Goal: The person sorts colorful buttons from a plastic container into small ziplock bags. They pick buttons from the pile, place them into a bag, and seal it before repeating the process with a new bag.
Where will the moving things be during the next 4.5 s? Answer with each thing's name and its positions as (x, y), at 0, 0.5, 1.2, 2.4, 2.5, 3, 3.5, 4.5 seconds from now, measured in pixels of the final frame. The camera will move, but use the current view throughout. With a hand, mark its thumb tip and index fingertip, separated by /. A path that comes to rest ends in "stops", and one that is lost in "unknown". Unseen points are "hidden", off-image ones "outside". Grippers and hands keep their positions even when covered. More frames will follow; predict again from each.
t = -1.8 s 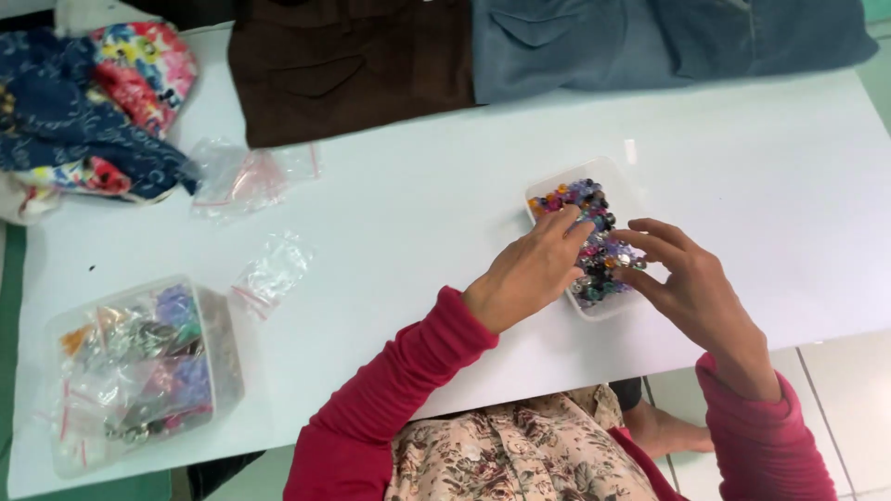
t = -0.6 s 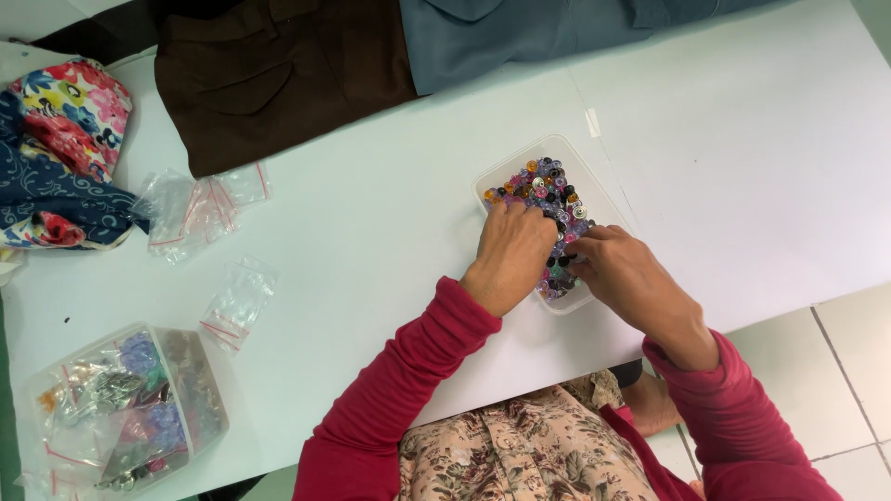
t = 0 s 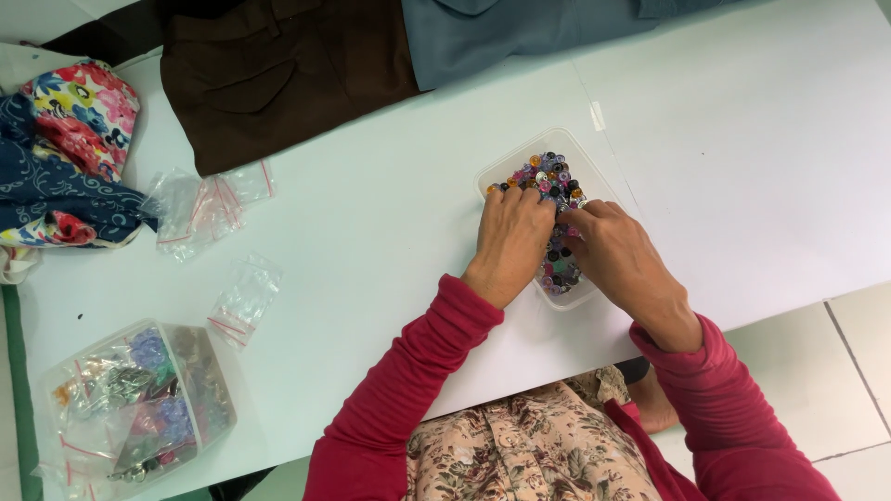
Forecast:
dark brown shank button: hidden (551, 232) (406, 270) (390, 262) stops
dark brown shank button: hidden (559, 236) (415, 269) (403, 267) stops
dark brown shank button: hidden hidden hidden hidden hidden hidden (547, 238) (525, 244)
left hand: (534, 226)/(536, 227) (548, 233)/(544, 235) (401, 274)/(401, 269) (520, 225)/(522, 225) (529, 229)/(526, 224) (528, 228)/(527, 226) (544, 238)/(539, 236) (521, 248)/(518, 249)
right hand: (573, 240)/(566, 225) (570, 241)/(561, 233) (418, 270)/(417, 266) (584, 252)/(571, 237) (572, 246)/(564, 231) (558, 234)/(554, 229) (562, 246)/(557, 235) (549, 237)/(546, 229)

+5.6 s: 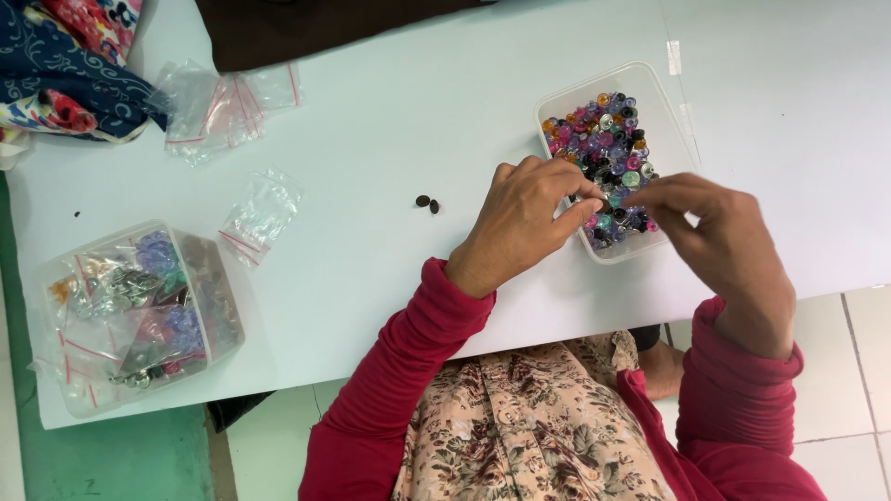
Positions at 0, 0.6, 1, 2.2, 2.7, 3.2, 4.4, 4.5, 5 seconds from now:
dark brown shank button: (601, 200) (601, 188) (606, 184) (600, 191) (597, 194) (591, 196) (586, 200) (585, 201) (577, 192)
left hand: (595, 204)/(594, 204) (597, 189)/(597, 186) (597, 187)/(599, 186) (591, 197)/(591, 190) (589, 199)/(587, 195) (586, 199)/(584, 197) (580, 205)/(578, 197) (579, 206)/(577, 199) (572, 196)/(571, 191)
right hand: (649, 206)/(626, 202) (644, 234)/(600, 240) (676, 208)/(632, 185) (691, 198)/(653, 175) (648, 190)/(629, 172) (631, 194)/(623, 171) (602, 169)/(593, 153) (608, 170)/(598, 165) (626, 173)/(613, 163)

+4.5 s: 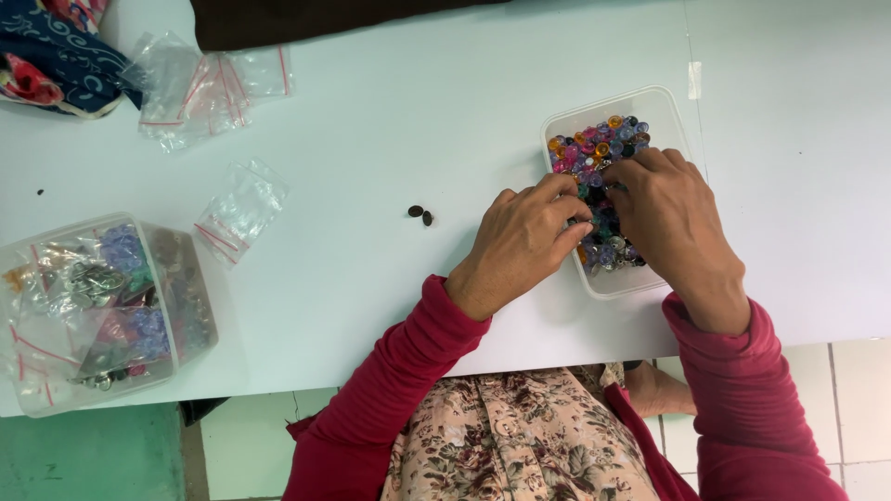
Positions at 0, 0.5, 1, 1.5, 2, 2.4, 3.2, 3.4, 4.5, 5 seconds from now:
dark brown shank button: (592, 223) (585, 213) (581, 216) (540, 220) (598, 223) (597, 223) (432, 204) (442, 211) stops
left hand: (585, 227)/(584, 218) (578, 217)/(577, 210) (573, 222)/(574, 214) (532, 223)/(531, 215) (592, 230)/(590, 221) (590, 231)/(588, 221) (429, 207)/(426, 202) (427, 186)/(428, 179) (576, 151)/(587, 173) (568, 167)/(574, 205)
right hand: (619, 187)/(609, 180) (638, 191)/(625, 180) (621, 207)/(616, 205) (628, 199)/(620, 184) (639, 153)/(630, 150) (655, 162)/(635, 155) (461, 199)/(469, 195) (477, 196)/(476, 189) (670, 198)/(657, 187) (681, 189)/(643, 190)

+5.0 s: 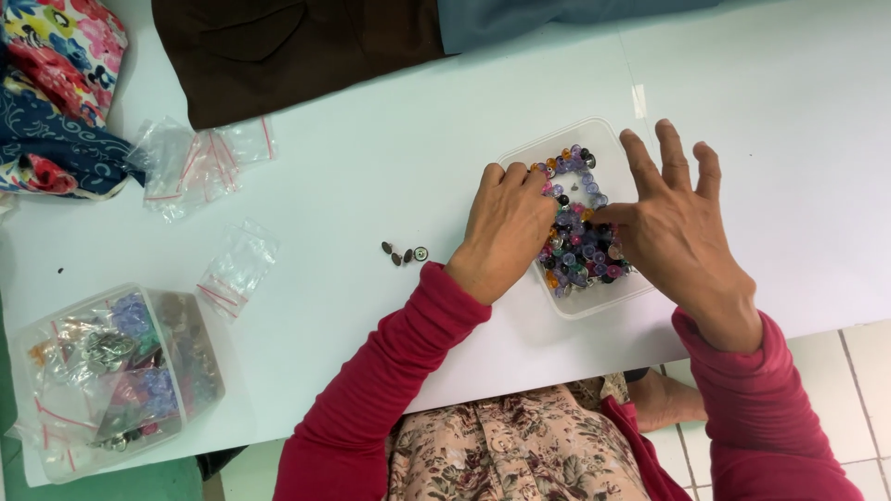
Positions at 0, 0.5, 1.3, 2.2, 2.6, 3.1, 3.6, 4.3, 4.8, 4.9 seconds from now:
left hand: (521, 201)/(530, 236) (526, 168)/(544, 194) (569, 179)/(573, 197) (401, 237)/(401, 230) (427, 215)/(425, 202) (523, 190)/(528, 190) (525, 201)/(531, 207) (519, 193)/(524, 193) (530, 180)/(553, 170) (520, 181)/(541, 167)
right hand: (625, 212)/(592, 216) (604, 168)/(597, 157) (617, 175)/(619, 184) (427, 232)/(436, 231) (465, 231)/(467, 221) (563, 191)/(559, 189) (583, 172)/(562, 168) (595, 168)/(580, 153) (588, 172)/(573, 158) (588, 171)/(572, 159)

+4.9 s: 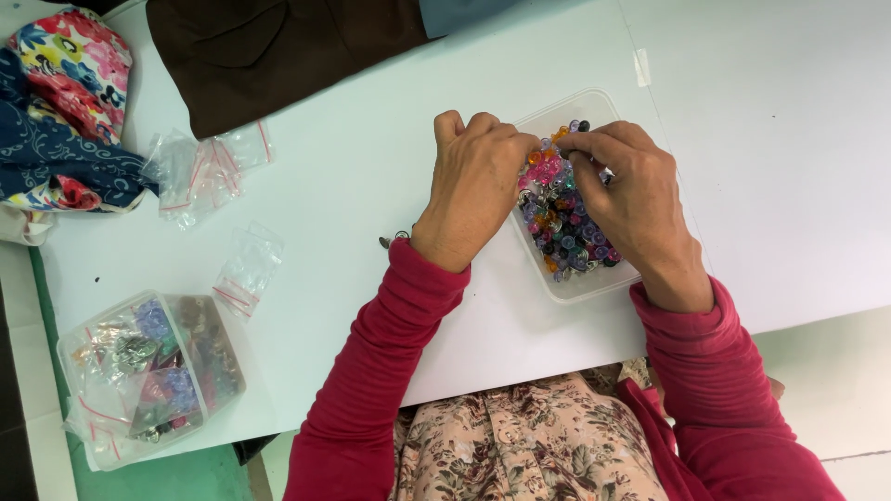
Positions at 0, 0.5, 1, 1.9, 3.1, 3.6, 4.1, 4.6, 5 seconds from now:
left hand: (513, 169)/(533, 153) (519, 171)/(518, 174) (519, 163)/(517, 168) (530, 176)/(523, 169) (514, 167)/(516, 173) (519, 180)/(526, 184) (520, 192)/(525, 190) (533, 185)/(533, 188) (481, 225)/(496, 211)
right hand: (580, 155)/(563, 143) (576, 157)/(554, 149) (575, 156)/(556, 150) (574, 158)/(554, 148) (573, 159)/(553, 150) (572, 158)/(553, 150) (572, 162)/(552, 151) (572, 166)/(552, 153) (546, 194)/(522, 175)

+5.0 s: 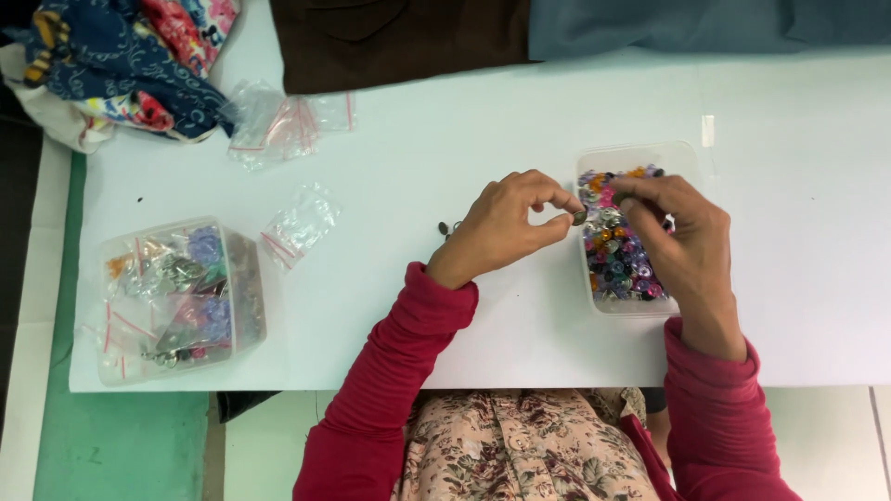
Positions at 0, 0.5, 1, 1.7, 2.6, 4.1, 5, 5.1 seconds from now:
dark brown shank button: (579, 217) (455, 266) (446, 250) stops
dark brown shank button: (621, 199) (490, 263) (474, 248) stops
left hand: (566, 221)/(579, 213) (453, 278)/(450, 265) (436, 260)/(432, 241) (594, 266)/(600, 280) (588, 261)/(601, 202) (607, 214)/(614, 203) (592, 205)/(597, 195) (591, 198)/(596, 189)
right hand: (631, 206)/(613, 185) (501, 265)/(486, 258) (503, 259)/(490, 239) (645, 263)/(622, 250) (623, 272)/(601, 269) (624, 219)/(617, 214) (631, 211)/(637, 214) (640, 203)/(645, 205)

